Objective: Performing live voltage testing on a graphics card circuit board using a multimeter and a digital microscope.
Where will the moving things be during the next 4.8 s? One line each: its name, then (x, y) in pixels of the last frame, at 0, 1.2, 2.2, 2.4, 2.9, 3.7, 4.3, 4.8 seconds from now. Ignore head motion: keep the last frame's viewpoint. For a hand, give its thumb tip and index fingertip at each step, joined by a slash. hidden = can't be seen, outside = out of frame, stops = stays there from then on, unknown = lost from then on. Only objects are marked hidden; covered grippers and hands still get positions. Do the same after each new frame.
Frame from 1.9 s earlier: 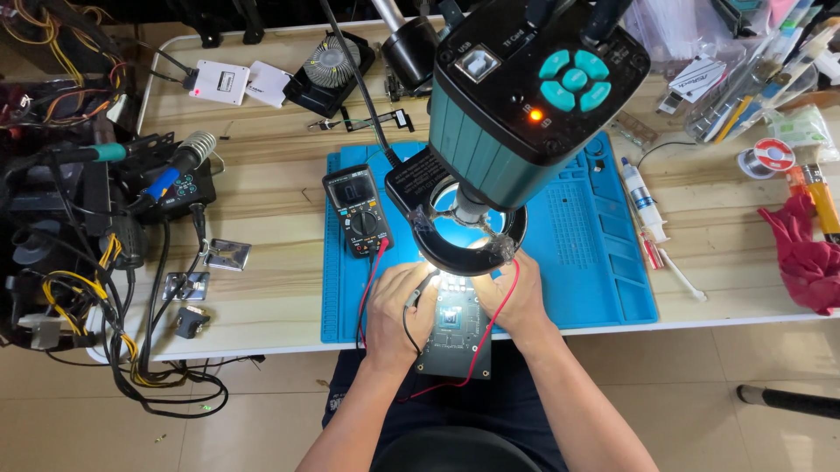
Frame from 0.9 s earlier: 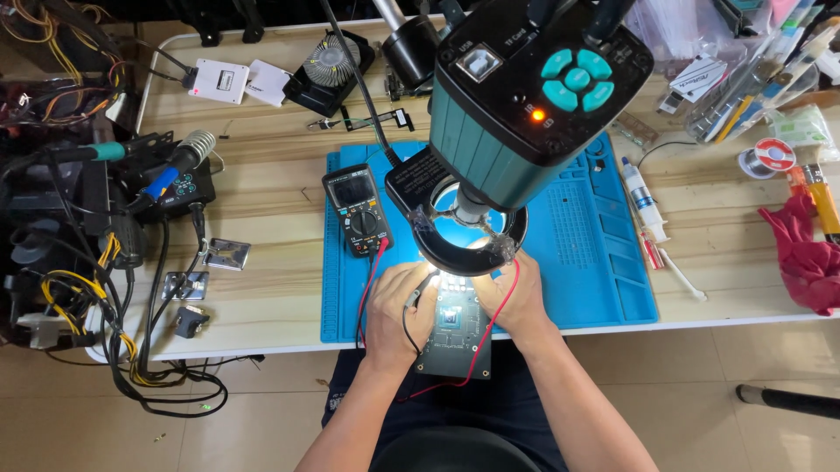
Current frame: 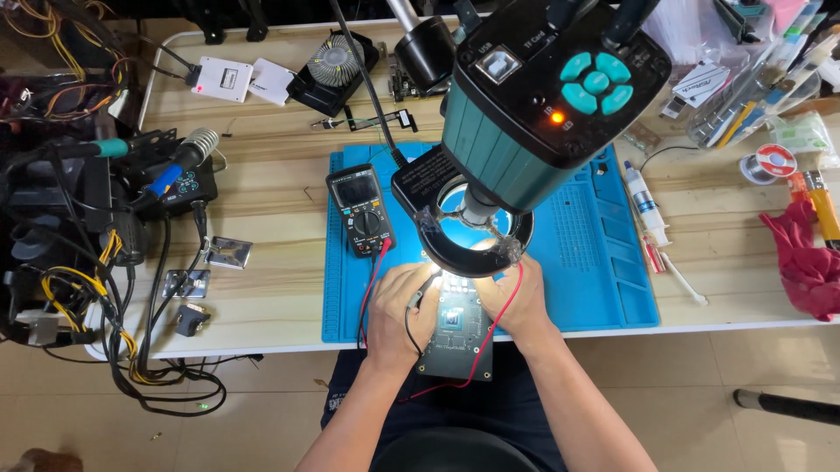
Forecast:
graphics card circuit board: (455, 323) (455, 323) (455, 323) (455, 323) (467, 313) stops
red multimeter probe: hidden hidden hidden hidden (491, 239) (498, 251) stops
right hand: (472, 259)/(478, 264) (473, 261)/(480, 266) (473, 261)/(481, 268) (476, 251)/(483, 262) (485, 238)/(485, 239) (475, 250)/(476, 246) (466, 249)/(468, 246) (469, 259)/(474, 249)

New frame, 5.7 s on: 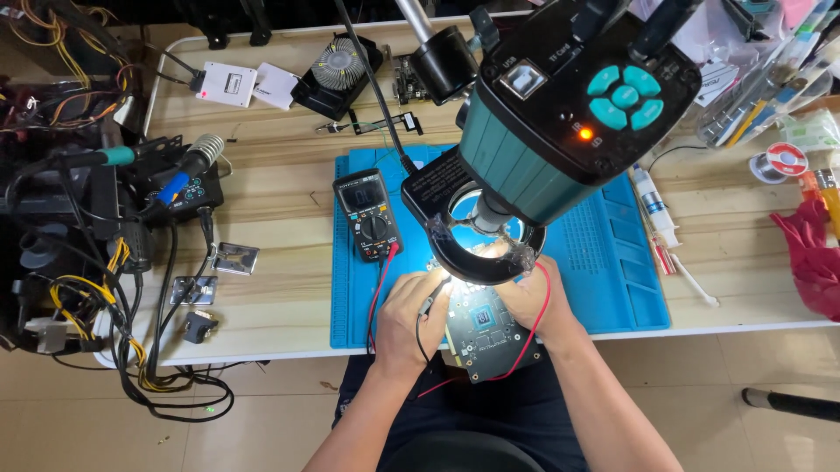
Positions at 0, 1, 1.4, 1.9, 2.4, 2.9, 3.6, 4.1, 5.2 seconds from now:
red multimeter probe: (507, 262) (542, 303) (533, 308) (529, 313) (527, 317) (525, 322) (519, 326) (518, 270) (513, 271)
right hand: (479, 263)/(484, 265) (517, 290)/(511, 271) (482, 355)/(513, 302) (478, 382)/(507, 304) (472, 382)/(509, 308) (466, 381)/(507, 311) (468, 381)/(501, 315) (491, 265)/(483, 261) (477, 260)/(480, 260)

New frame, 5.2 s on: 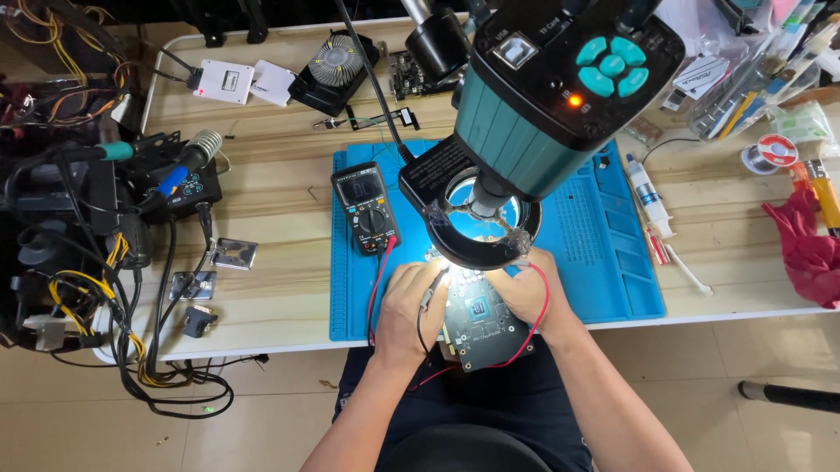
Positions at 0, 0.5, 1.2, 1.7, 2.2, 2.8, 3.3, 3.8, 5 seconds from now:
red multimeter probe: (509, 264) (509, 265) (509, 265) (508, 266) (507, 266) (507, 266) (507, 265) (509, 266) (486, 260)

